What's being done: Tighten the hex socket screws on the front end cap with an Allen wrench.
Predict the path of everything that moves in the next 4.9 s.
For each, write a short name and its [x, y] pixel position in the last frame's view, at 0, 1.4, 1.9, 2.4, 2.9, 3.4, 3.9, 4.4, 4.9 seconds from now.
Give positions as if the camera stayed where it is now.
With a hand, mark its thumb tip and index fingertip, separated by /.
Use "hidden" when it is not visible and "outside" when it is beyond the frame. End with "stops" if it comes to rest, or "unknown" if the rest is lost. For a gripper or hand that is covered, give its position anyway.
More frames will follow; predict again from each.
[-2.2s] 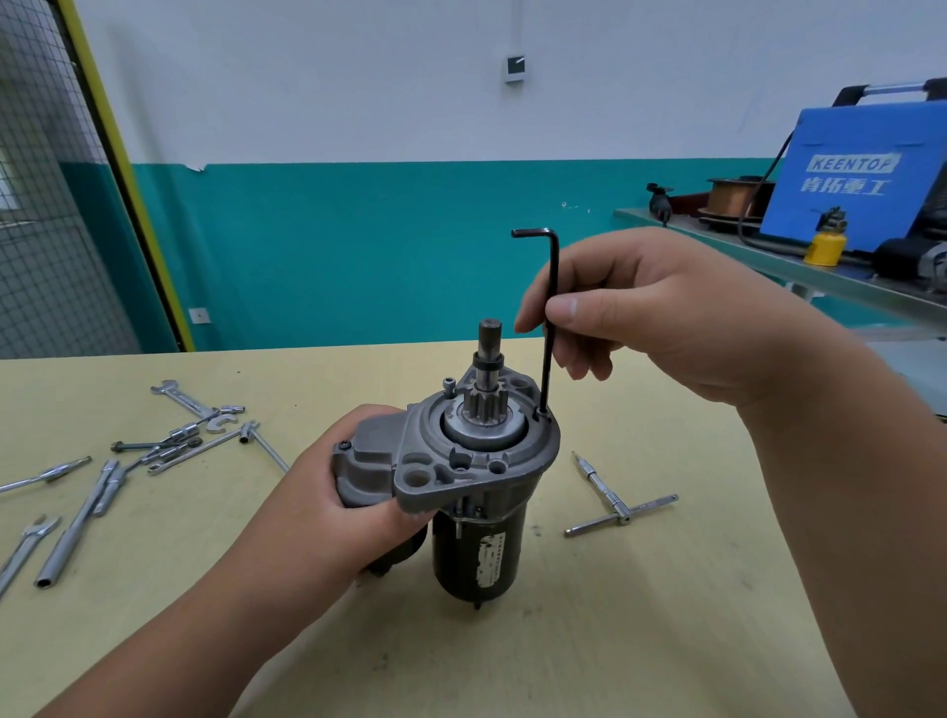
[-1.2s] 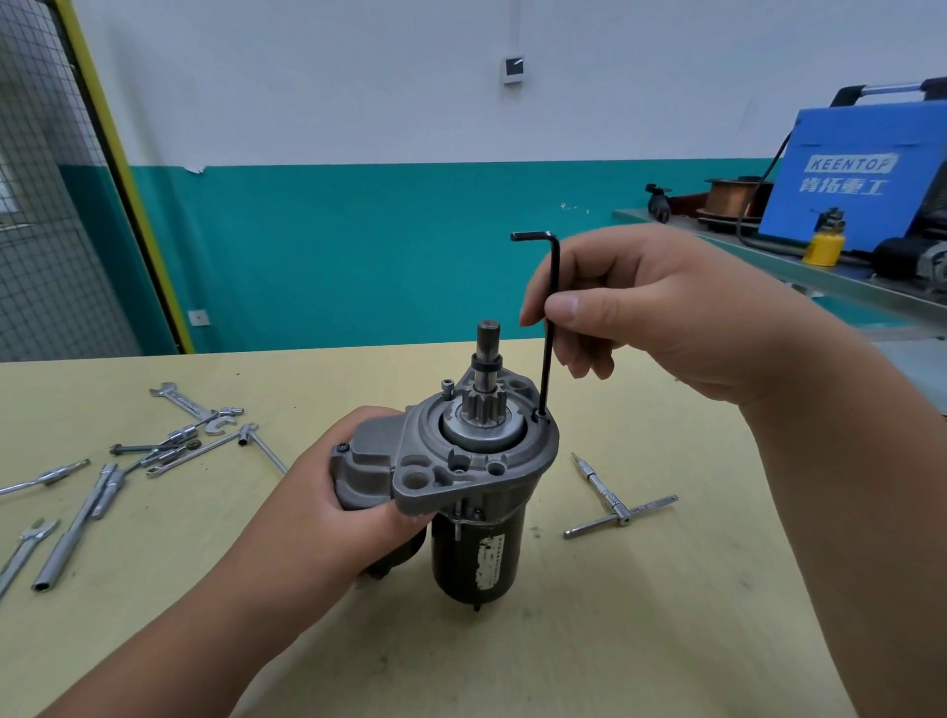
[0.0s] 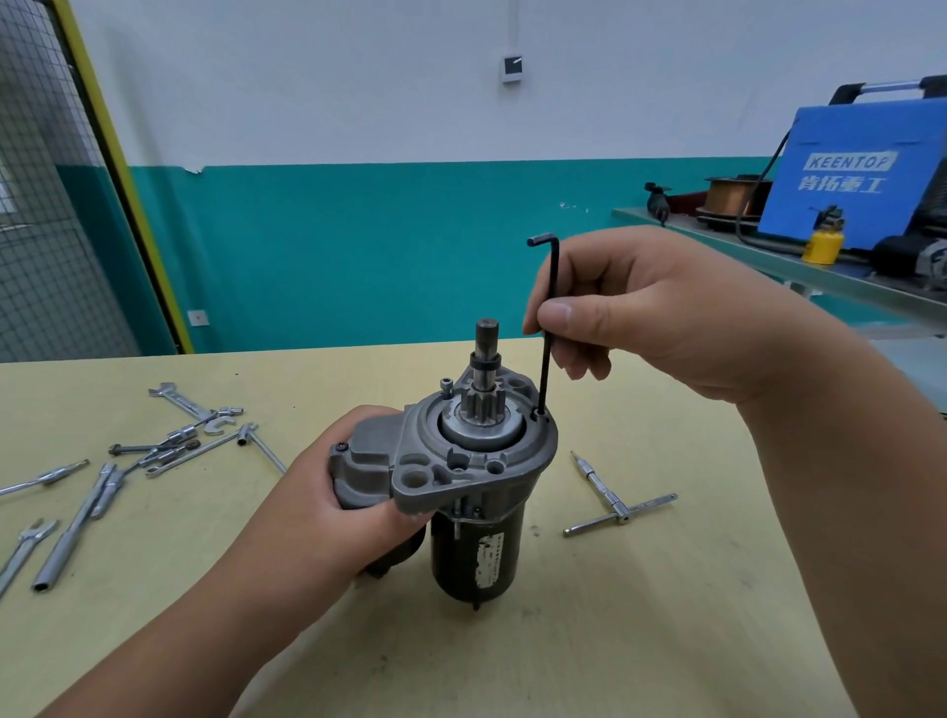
right hand: [540, 308]/[529, 328] [540, 314]/[534, 331] [541, 314]/[532, 330] [539, 319]/[533, 338] [531, 320]/[529, 337] [533, 319]/[529, 334] [531, 320]/[529, 334] [539, 307]/[498, 227] [555, 239]/[496, 232]

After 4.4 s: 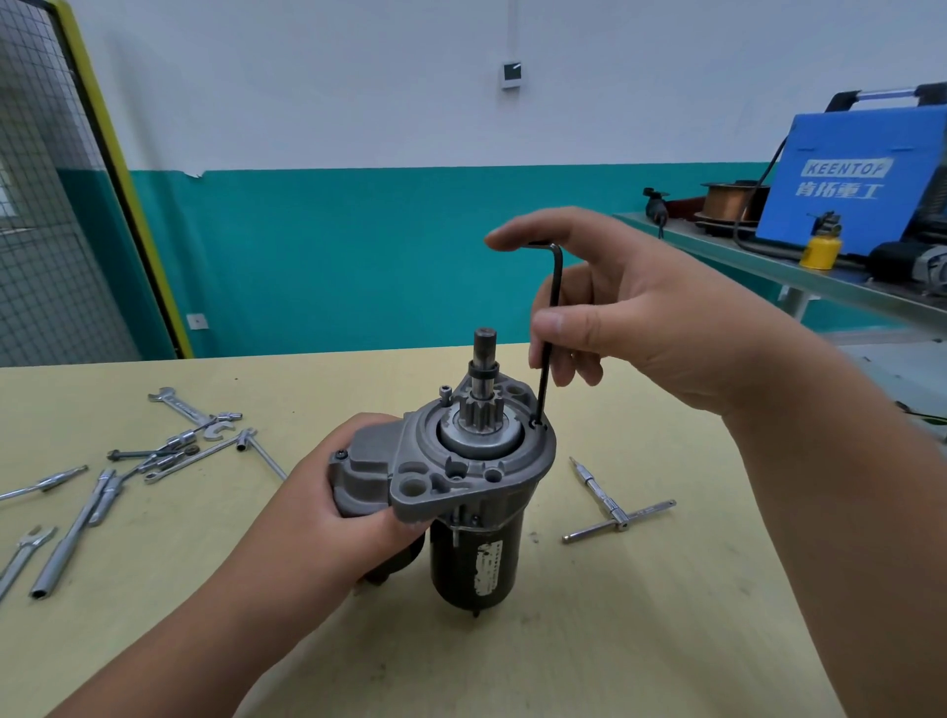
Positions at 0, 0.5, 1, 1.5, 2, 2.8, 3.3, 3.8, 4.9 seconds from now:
black Allen wrench: [550, 332] [553, 332] [546, 335] [550, 337] [548, 337] [566, 335] [531, 332] [529, 335] [555, 323]
right hand: [538, 316]/[498, 238] [554, 249]/[495, 242] [536, 260]/[578, 262] [551, 249]/[570, 228] [543, 240]/[495, 224] [548, 244]/[480, 271] [520, 263]/[466, 254] [515, 265]/[521, 254] [524, 250]/[473, 202]

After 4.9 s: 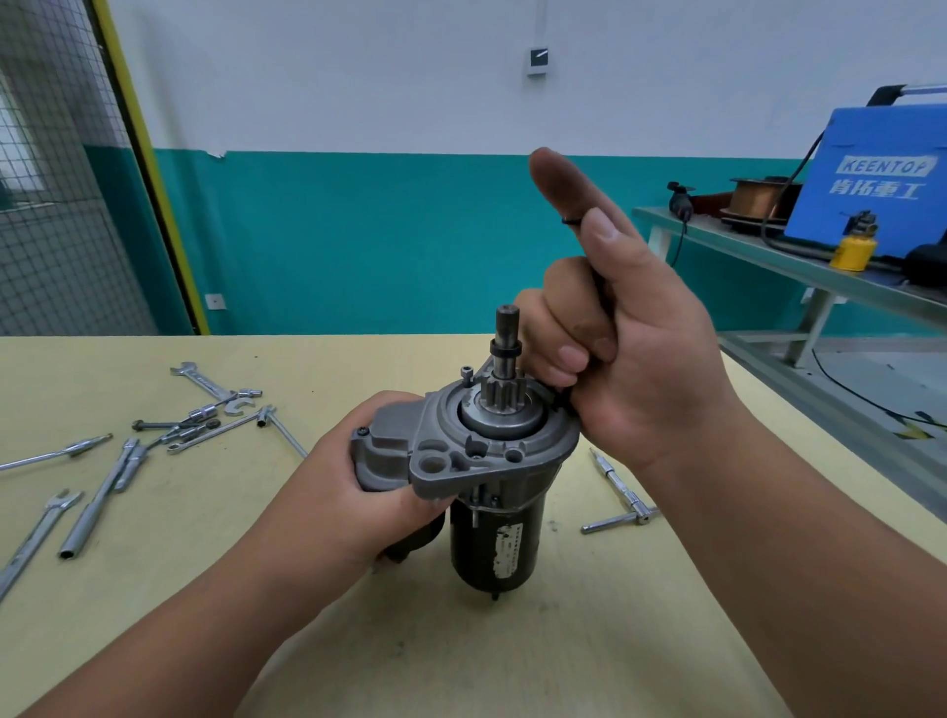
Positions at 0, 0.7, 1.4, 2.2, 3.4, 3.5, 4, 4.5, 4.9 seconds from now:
black Allen wrench: [598, 303] [583, 311] [585, 311] [559, 309] [580, 310] [580, 309] [585, 312] [585, 309] [576, 309]
right hand: [570, 226]/[519, 173] [582, 233]/[532, 225] [577, 227]/[531, 222] [547, 257]/[554, 223] [575, 226]/[528, 218] [573, 230]/[528, 222] [579, 238]/[559, 229] [582, 241]/[565, 225] [563, 243]/[571, 220]

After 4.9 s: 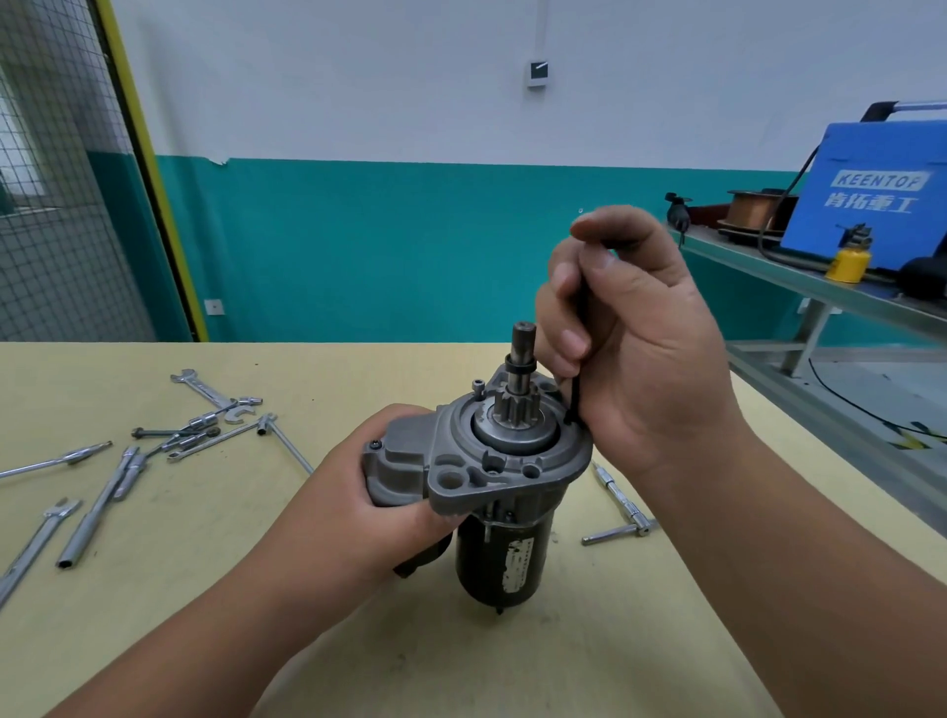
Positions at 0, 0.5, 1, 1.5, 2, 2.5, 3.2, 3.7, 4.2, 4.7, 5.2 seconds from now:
black Allen wrench: [580, 326] [594, 328] [597, 337] [580, 329] [591, 334] [573, 335] [574, 333] [612, 341] [609, 334] [609, 333] [591, 336]
right hand: [567, 260]/[576, 240] [605, 241]/[568, 242] [566, 253]/[528, 219] [572, 253]/[505, 236] [584, 241]/[539, 245] [557, 256]/[590, 257] [588, 243]/[525, 244] [600, 244]/[547, 212] [592, 247]/[555, 243] [609, 249]/[547, 254] [600, 257]/[576, 263]

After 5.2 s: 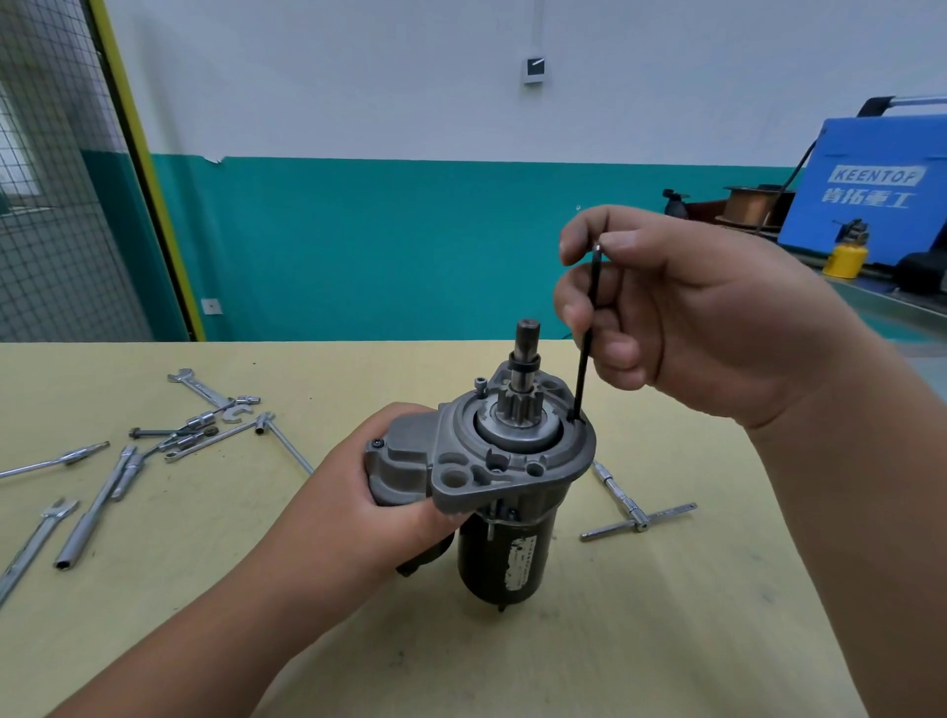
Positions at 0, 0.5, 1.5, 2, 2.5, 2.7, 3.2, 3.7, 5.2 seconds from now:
right hand: [596, 253]/[572, 259] [591, 251]/[603, 275] [622, 226]/[566, 271] [582, 221]/[546, 238] [581, 223]/[547, 257] [584, 247]/[553, 260] [572, 251]/[596, 291] [620, 245]/[532, 264] [575, 251]/[594, 266]

